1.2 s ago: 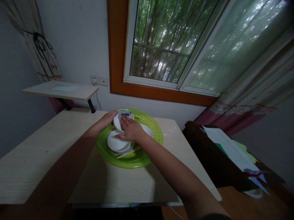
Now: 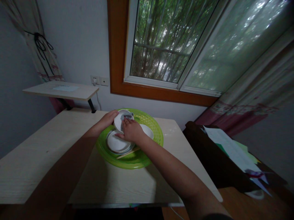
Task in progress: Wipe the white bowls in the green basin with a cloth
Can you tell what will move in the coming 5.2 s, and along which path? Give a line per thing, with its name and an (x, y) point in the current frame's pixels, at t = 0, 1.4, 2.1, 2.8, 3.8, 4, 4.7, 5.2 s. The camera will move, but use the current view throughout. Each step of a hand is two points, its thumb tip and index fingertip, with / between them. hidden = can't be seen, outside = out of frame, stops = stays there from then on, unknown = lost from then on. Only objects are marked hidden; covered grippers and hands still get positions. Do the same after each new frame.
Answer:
gray cloth: (128, 118) (125, 119) (119, 120) (125, 117) (124, 123) (126, 121) (127, 124) (122, 122)
right hand: (115, 135)/(123, 121) (117, 132)/(124, 128) (117, 135)/(113, 118) (114, 132)/(120, 119) (120, 131)/(126, 132) (122, 131)/(127, 130) (122, 137)/(125, 133) (119, 144)/(116, 127)

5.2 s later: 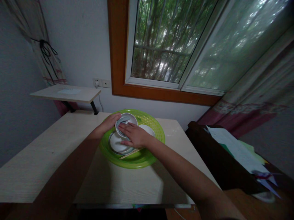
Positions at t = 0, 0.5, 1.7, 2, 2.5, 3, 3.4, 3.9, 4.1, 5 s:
white bowl: (126, 125) (125, 123) stops
gray cloth: (124, 123) (129, 121) (129, 115) (127, 114) (128, 120) (125, 122) (128, 117) (125, 122) (124, 123) (128, 120)
right hand: (121, 145)/(118, 129) (124, 140)/(126, 125) (131, 128)/(127, 121) (132, 127)/(127, 119) (130, 131)/(128, 128) (129, 137)/(123, 129) (131, 130)/(128, 125) (129, 138)/(122, 128) (128, 140)/(121, 128) (131, 131)/(128, 128)

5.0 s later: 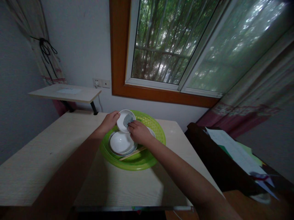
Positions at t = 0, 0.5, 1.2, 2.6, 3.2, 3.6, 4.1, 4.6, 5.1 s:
gray cloth: (128, 120) (126, 124) (128, 119) (127, 124) (125, 122) (130, 119) (129, 127) (127, 124) (131, 125)
right hand: (131, 132)/(128, 129) (128, 140)/(121, 130) (131, 132)/(128, 127) (128, 137)/(124, 131) (126, 141)/(119, 128) (128, 137)/(125, 123) (130, 139)/(126, 135) (124, 142)/(121, 126) (129, 135)/(128, 130)

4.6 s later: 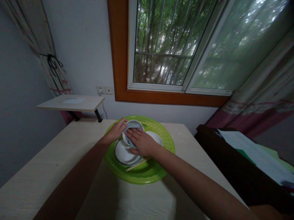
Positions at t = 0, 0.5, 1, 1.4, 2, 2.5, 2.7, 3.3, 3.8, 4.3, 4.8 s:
white bowl: (133, 132) (132, 132) (133, 131) (133, 130) (132, 129) (133, 129) (132, 127) (130, 129) stops
gray cloth: (132, 130) (136, 131) (134, 136) (131, 135) (134, 131) (134, 132) (134, 129) (133, 128) (128, 131) (134, 124) (134, 125)
left hand: (127, 124)/(128, 124) (126, 123)/(127, 124) (127, 124)/(127, 124) (126, 123)/(127, 123) (125, 122)/(126, 121) (125, 123)/(127, 119) (124, 124)/(127, 118) (125, 120)/(126, 121) (123, 119)/(125, 117) (125, 124)/(127, 118) (125, 122)/(123, 119)
right hand: (129, 150)/(126, 133) (135, 142)/(133, 136) (135, 145)/(129, 143) (133, 152)/(124, 138) (134, 142)/(132, 140) (133, 141)/(132, 139) (134, 139)/(131, 137) (135, 139)/(134, 139) (130, 149)/(123, 136) (135, 134)/(132, 129) (134, 137)/(134, 136)

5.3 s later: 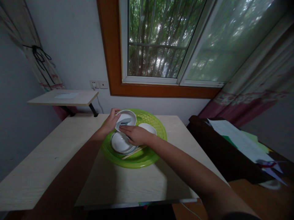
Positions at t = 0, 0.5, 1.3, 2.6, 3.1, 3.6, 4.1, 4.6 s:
gray cloth: (124, 123) (128, 120) (126, 118) (127, 116) (127, 117) (123, 124) (127, 115) (125, 118)
right hand: (128, 140)/(120, 129) (129, 130)/(126, 128) (131, 128)/(130, 127) (131, 126)/(127, 121) (131, 128)/(127, 124) (129, 137)/(119, 130) (132, 127)/(127, 122) (130, 130)/(125, 126)

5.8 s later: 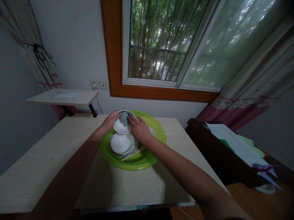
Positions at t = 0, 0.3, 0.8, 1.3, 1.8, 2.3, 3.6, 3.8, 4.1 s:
white bowl: (124, 122) (123, 121) (124, 121) (124, 120) (124, 121) (125, 121) (126, 125) (127, 124) (131, 120)
gray cloth: (124, 119) (124, 120) (122, 124) (125, 120) (124, 122) (122, 124) (136, 131) (136, 130) (140, 129)
left hand: (121, 115)/(123, 113) (120, 114)/(121, 112) (119, 115)/(120, 112) (118, 114)/(119, 112) (118, 114)/(119, 112) (119, 115)/(120, 113) (121, 120)/(123, 115) (122, 124)/(125, 116) (125, 123)/(126, 114)
right hand: (131, 128)/(128, 124) (130, 130)/(128, 127) (128, 143)/(119, 130) (130, 134)/(125, 125) (128, 137)/(122, 129) (125, 143)/(118, 130) (132, 127)/(130, 123) (134, 125)/(131, 124) (138, 119)/(135, 118)

